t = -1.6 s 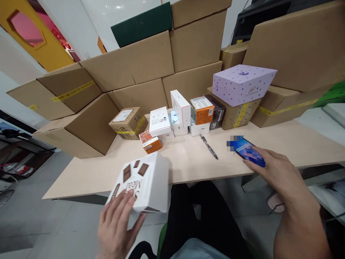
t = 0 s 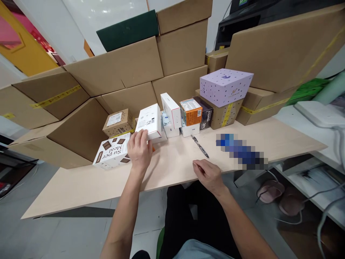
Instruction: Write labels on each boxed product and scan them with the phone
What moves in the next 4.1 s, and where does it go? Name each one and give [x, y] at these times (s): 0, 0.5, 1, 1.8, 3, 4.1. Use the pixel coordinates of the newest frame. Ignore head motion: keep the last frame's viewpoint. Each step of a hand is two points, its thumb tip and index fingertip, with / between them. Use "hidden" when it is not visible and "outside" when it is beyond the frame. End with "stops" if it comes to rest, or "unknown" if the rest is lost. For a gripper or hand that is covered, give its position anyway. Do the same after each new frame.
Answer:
flat white power bank box: [149, 122] [173, 166] [176, 163] [177, 168] [171, 164] [168, 160]
left hand: [149, 140]/[147, 130] [148, 172]/[144, 161] [150, 169]/[150, 162] [139, 178]/[145, 168] [152, 180]/[149, 167] [150, 171]/[142, 160]
right hand: [195, 165]/[191, 164] [199, 161]/[196, 153] [200, 160]/[197, 154] [200, 177]/[198, 163] [198, 162]/[193, 149] [201, 151]/[204, 152]

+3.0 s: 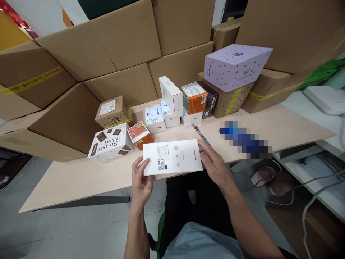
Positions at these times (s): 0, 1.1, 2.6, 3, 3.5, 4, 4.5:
pen: [202, 135] [202, 137] [213, 154] [214, 154] [219, 132] [200, 135] [202, 136]
left hand: [153, 173]/[148, 160] [150, 164]/[140, 152] [159, 171]/[152, 158] stops
right hand: [201, 153]/[196, 140] [203, 142]/[206, 143] [190, 148]/[189, 152] [189, 149]/[188, 151] [207, 136]/[207, 137] [201, 138]/[206, 138] [232, 145]/[244, 133]

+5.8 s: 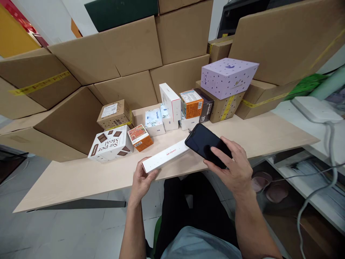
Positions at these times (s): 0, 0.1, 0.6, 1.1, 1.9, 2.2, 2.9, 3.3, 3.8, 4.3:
black smartphone: [209, 147] [207, 148] [203, 148] [225, 141] [234, 140] stops
flat white power bank box: [170, 154] [171, 154] [170, 154] [171, 154] [116, 160] [82, 157] [102, 136] stops
small orange illustrated box: [140, 138] [140, 138] [140, 138] [140, 138] [140, 138] [140, 138] [140, 138] [138, 137] [164, 152] [166, 147]
left hand: [157, 170]/[150, 160] [156, 170]/[150, 159] [156, 170]/[150, 160] [156, 170]/[150, 159] [115, 180]/[94, 179] [86, 179]/[83, 164] [142, 144]/[136, 135] [149, 142]/[140, 139] [164, 163]/[152, 151] [160, 156]/[161, 147]
right hand: [206, 158]/[210, 149] [205, 159]/[207, 150] [202, 161]/[203, 151] [220, 149]/[225, 136] [231, 144]/[236, 134] [230, 142]/[236, 132] [212, 151]/[210, 145] [204, 152]/[200, 149] [187, 156]/[184, 152] [175, 160]/[173, 146]

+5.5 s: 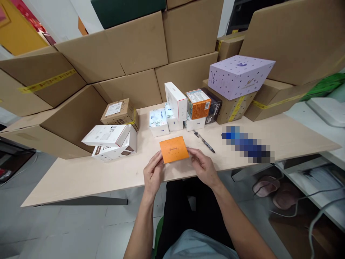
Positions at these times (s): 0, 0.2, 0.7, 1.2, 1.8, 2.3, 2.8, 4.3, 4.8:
pen: [204, 141] [204, 141] [204, 141] [204, 141] [214, 144] [202, 136] [195, 137] [194, 144] [196, 146]
small orange illustrated box: [174, 150] [175, 153] [176, 158] [175, 159] [176, 158] [177, 160] [177, 160] [179, 158] [179, 157]
left hand: [161, 163]/[163, 153] [159, 166]/[162, 157] [166, 166]/[163, 156] [166, 165]/[161, 152] [173, 171]/[174, 158] stops
right hand: [193, 158]/[185, 148] [194, 158]/[185, 151] [193, 157]/[186, 150] [206, 145]/[208, 148] [205, 144]/[205, 144] [185, 141]/[186, 144] [182, 142]/[183, 146] [195, 149]/[200, 151] [236, 149]/[247, 135]

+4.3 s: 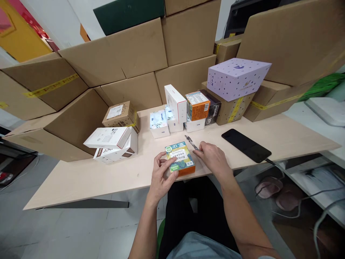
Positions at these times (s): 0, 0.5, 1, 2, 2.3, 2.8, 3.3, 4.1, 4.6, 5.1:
black smartphone: [246, 145] [243, 144] [230, 147] [195, 158] [198, 157] [231, 145] [237, 146] [245, 146] stops
small orange illustrated box: [180, 158] [180, 158] [180, 158] [178, 161] [179, 160] [180, 159] [180, 159] [173, 157] [164, 148] [141, 128]
white and blue tissue pack: [160, 124] [160, 124] [160, 124] [160, 124] [160, 124] [160, 124] [160, 124] [159, 121] [132, 139] [135, 167]
left hand: [175, 171]/[176, 159] [176, 171]/[176, 159] [176, 171]/[176, 159] [176, 171]/[175, 160] [176, 171]/[176, 159] [176, 172]/[176, 159] [176, 174]/[173, 158] [170, 130]/[159, 120] [126, 147]/[118, 135] [122, 181]/[115, 170]
right hand: [196, 150]/[200, 152] [237, 150]/[247, 136] [228, 153]/[236, 137] [198, 172]/[194, 160] [201, 168]/[198, 156] [227, 154]/[229, 141] unknown

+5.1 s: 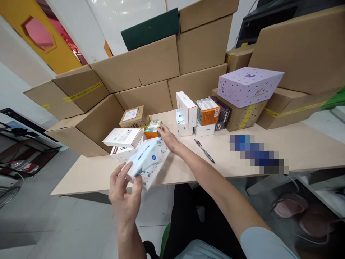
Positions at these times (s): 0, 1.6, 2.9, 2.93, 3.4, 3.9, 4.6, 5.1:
pen: [205, 151] [203, 147] [218, 145] [218, 145] [226, 148] [214, 143] [222, 142] [218, 153]
white and blue tissue pack: [148, 163] [183, 156] [173, 151] [173, 151] [176, 153] [184, 158] [179, 146] [178, 147]
left hand: [137, 174]/[131, 163] [168, 159]/[167, 152] [159, 151]/[159, 147] [158, 152]/[159, 147] [160, 154]/[162, 149] [162, 149]/[165, 146] [183, 156]/[169, 142] [184, 157]/[170, 144]
right hand: [162, 135]/[156, 128] [209, 151]/[206, 146] [217, 147]/[217, 142] [217, 147]/[216, 143] [226, 144]/[222, 147] [208, 137]/[203, 135] [215, 136]/[208, 133] [206, 148]/[202, 146]

